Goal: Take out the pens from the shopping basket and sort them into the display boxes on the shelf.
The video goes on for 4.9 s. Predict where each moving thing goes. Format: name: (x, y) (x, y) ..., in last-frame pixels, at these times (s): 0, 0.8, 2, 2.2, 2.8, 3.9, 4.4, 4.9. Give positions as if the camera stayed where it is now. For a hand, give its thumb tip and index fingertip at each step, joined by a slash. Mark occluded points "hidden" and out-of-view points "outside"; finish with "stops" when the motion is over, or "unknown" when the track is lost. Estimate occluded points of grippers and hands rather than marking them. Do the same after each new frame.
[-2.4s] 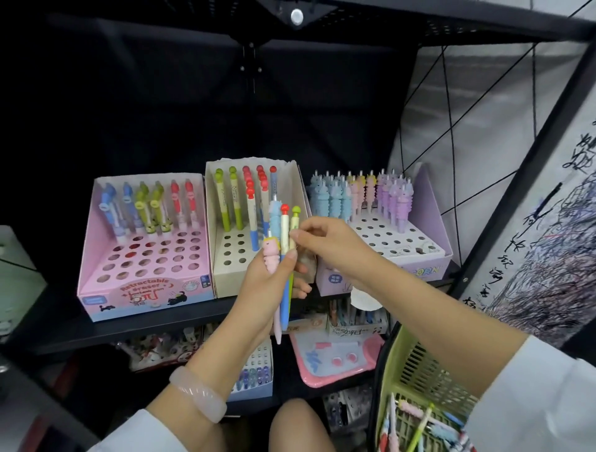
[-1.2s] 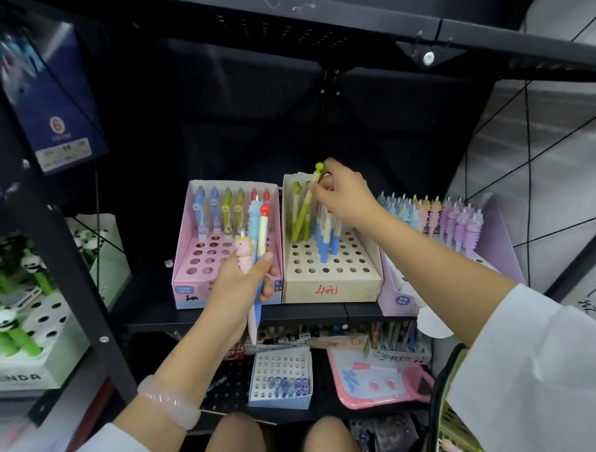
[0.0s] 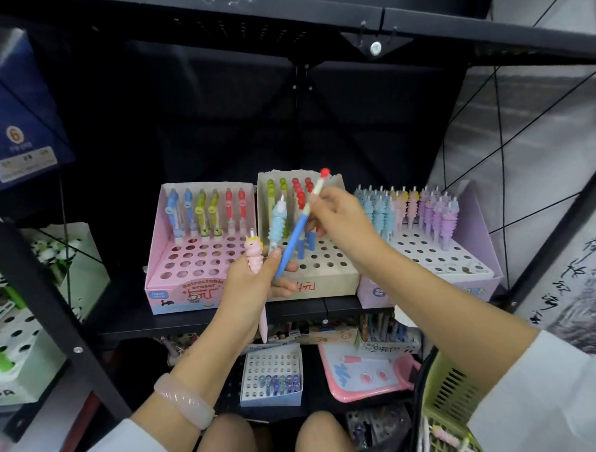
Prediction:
blue and cream pen with red ball top: (302, 224) (323, 220) (318, 228) stops
light blue unicorn pen: (276, 238) (278, 239) (379, 214) (407, 205) (378, 221) (370, 229) (370, 226) (370, 223)
pink unicorn pen: (258, 280) (264, 280) (338, 284) (336, 286) (342, 273) (346, 270) (381, 245) (425, 205)
left hand: (276, 245)/(286, 247) (281, 247)/(287, 250) (358, 252)/(361, 258) (358, 259)/(347, 260) (352, 253)/(353, 243) (352, 257)/(353, 253) (385, 240)/(391, 238) (382, 231)/(380, 211)
right hand: (308, 195)/(305, 205) (321, 205)/(321, 208) (389, 199)/(383, 202) (415, 191)/(415, 193) (378, 214)/(382, 213) (370, 229)/(368, 230) (387, 226)/(381, 224) (432, 185)/(435, 187)

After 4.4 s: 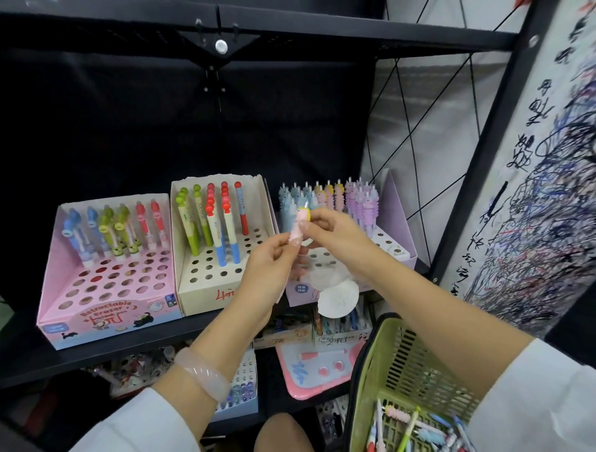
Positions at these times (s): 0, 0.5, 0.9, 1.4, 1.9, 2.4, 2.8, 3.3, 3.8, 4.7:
pink unicorn pen: (294, 242) (343, 196) (338, 194) (337, 198) stops
blue and white pen with red grip: hidden hidden hidden hidden hidden hidden hidden hidden (477, 410) (422, 379)
green and white character pen: hidden hidden hidden hidden hidden hidden hidden hidden (467, 429) (386, 341)
left hand: (296, 236)/(305, 233) (297, 228)/(296, 208) (300, 232)/(300, 211) (303, 236)/(303, 210) (302, 236)/(304, 210) (386, 286)/(396, 264) (428, 393)/(433, 376) (426, 412)/(427, 393) (430, 411)/(432, 396) (408, 363)/(411, 361)
right hand: (298, 222)/(292, 221) (345, 176)/(350, 178) (340, 172)/(344, 175) (342, 183)/(347, 184) (341, 213)/(341, 189) (390, 253)/(378, 255) (481, 430)/(480, 435) outside/(462, 422) (459, 411)/(467, 413) (410, 319)/(398, 319)

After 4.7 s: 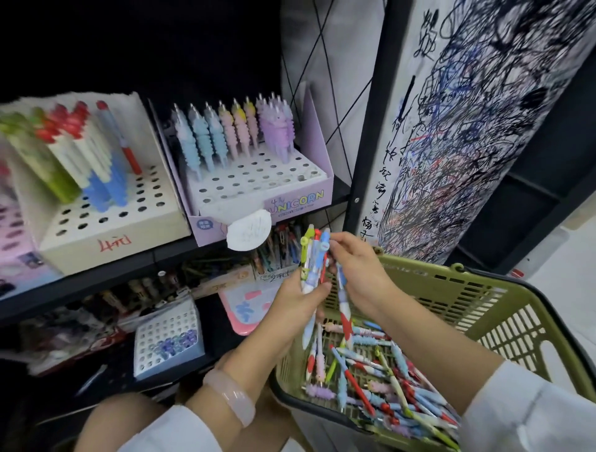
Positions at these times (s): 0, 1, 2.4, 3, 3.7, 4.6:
blue and white pen with red grip: (342, 294) (54, 184) outside stops
red and white character pen: (315, 280) hidden outside outside outside hidden
red and blue pen with red ball top: (323, 275) (25, 264) outside outside outside (5, 131)
green and white character pen: (305, 266) outside outside outside outside outside
blue and white pen with red grip: (315, 284) (0, 263) outside outside outside outside
left hand: (328, 282)/(329, 279) (19, 233)/(36, 246) outside outside outside outside
right hand: (329, 241)/(316, 242) (49, 126)/(47, 137) outside outside outside outside

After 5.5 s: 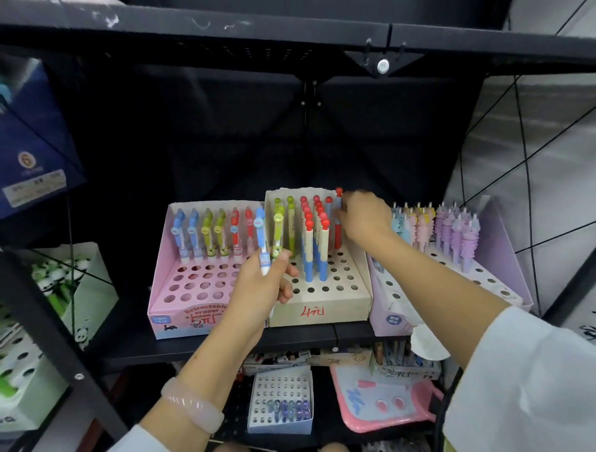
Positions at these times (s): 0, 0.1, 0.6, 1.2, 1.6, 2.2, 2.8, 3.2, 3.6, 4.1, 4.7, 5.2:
green and white character pen: (277, 247) (277, 246) (280, 244) (288, 223) (224, 222) (207, 242) (208, 244) (208, 244) (208, 244) (208, 244) (208, 244) hidden
blue and white pen with red grip: (264, 258) (262, 259) (266, 258) (226, 262) (170, 270) (159, 270) (181, 255) (172, 235) (177, 243) (180, 244) (180, 244) hidden
left hand: (285, 249)/(292, 250) (281, 250)/(291, 252) (287, 249)/(297, 251) (240, 256)/(251, 255) (166, 258)/(181, 255) (154, 274)/(165, 273) (152, 261)/(162, 248) (154, 281)/(156, 264) (154, 286)/(159, 266) (157, 269)/(165, 250) (443, 360)/(452, 347) outside
right hand: (343, 207)/(348, 207) (344, 211)/(350, 210) (276, 206)/(277, 202) (292, 185)/(296, 178) (224, 189)/(227, 179) (196, 229)/(204, 216) (178, 216)/(183, 215) (168, 209)/(177, 206) (165, 230)/(180, 224) (197, 231)/(189, 221) (453, 338)/(442, 341) outside

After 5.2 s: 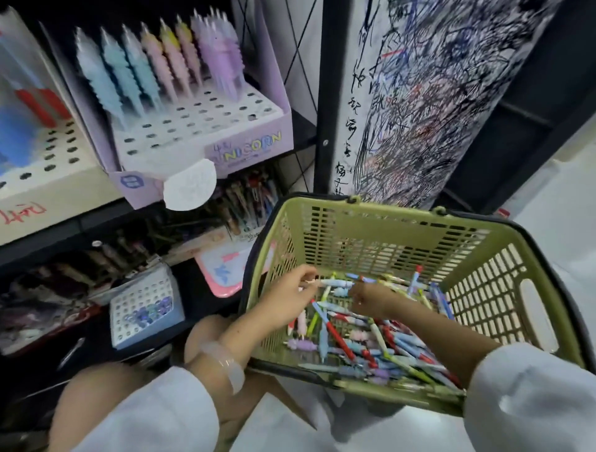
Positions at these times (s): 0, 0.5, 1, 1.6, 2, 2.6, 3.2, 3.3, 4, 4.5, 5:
red and white character pen: hidden hidden hidden hidden hidden hidden (295, 239) (284, 236) (190, 182) (81, 207) outside
light blue unicorn pen: hidden hidden hidden hidden hidden (344, 236) (287, 196) (272, 192) (145, 192) (28, 193) outside
red and blue pen with red ball top: (333, 331) hidden hidden hidden hidden (338, 267) (281, 240) (268, 237) (163, 223) (58, 229) outside
bunch of assorted pens: hidden (308, 339) (330, 303) (341, 349) (350, 334) (316, 265) (260, 243) (244, 240) (127, 226) (7, 233) outside
left hand: (318, 279)/(321, 268) (313, 275)/(317, 266) (311, 275)/(318, 264) (314, 279)/(321, 269) (312, 280)/(320, 270) (347, 262)/(342, 246) (293, 236)/(292, 227) (280, 233)/(279, 224) (176, 226)/(162, 211) (71, 220)/(64, 201) outside
right hand: (349, 305)/(348, 299) (299, 348)/(326, 328) (323, 312)/(334, 314) (355, 360)/(349, 335) (356, 343)/(352, 330) (313, 236)/(304, 242) (282, 176)/(269, 180) (287, 176)/(287, 148) (188, 215)/(187, 202) (82, 241)/(59, 212) outside

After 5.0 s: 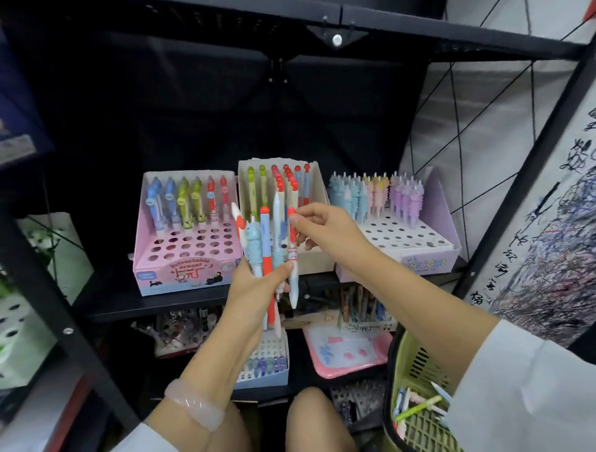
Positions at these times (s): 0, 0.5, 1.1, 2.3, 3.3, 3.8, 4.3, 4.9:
red and white character pen: (292, 256) (222, 196) (225, 201) stops
light blue unicorn pen: (277, 238) (176, 226) (177, 228) (314, 206) (367, 200) (363, 205) (359, 210) hidden
red and blue pen with red ball top: (267, 266) (169, 250) (169, 253) (270, 241) (309, 247) (307, 247) (332, 179) (309, 182)
bunch of assorted pens: (255, 261) (156, 249) (156, 252) (261, 240) (301, 246) (298, 246) (275, 247) (245, 248)
left hand: (288, 261)/(282, 249) (192, 241)/(187, 243) (191, 245)/(188, 242) (287, 236)/(294, 244) (326, 237)/(323, 239) (325, 241)/(318, 242) (294, 232)/(291, 239) (262, 233)/(262, 237)
right hand: (289, 215)/(287, 217) (222, 169)/(231, 174) (230, 190)/(236, 197) (318, 190)/(307, 203) (362, 193)/(368, 198) (330, 197)/(330, 203) (349, 151)/(345, 160) (309, 164)/(314, 164)

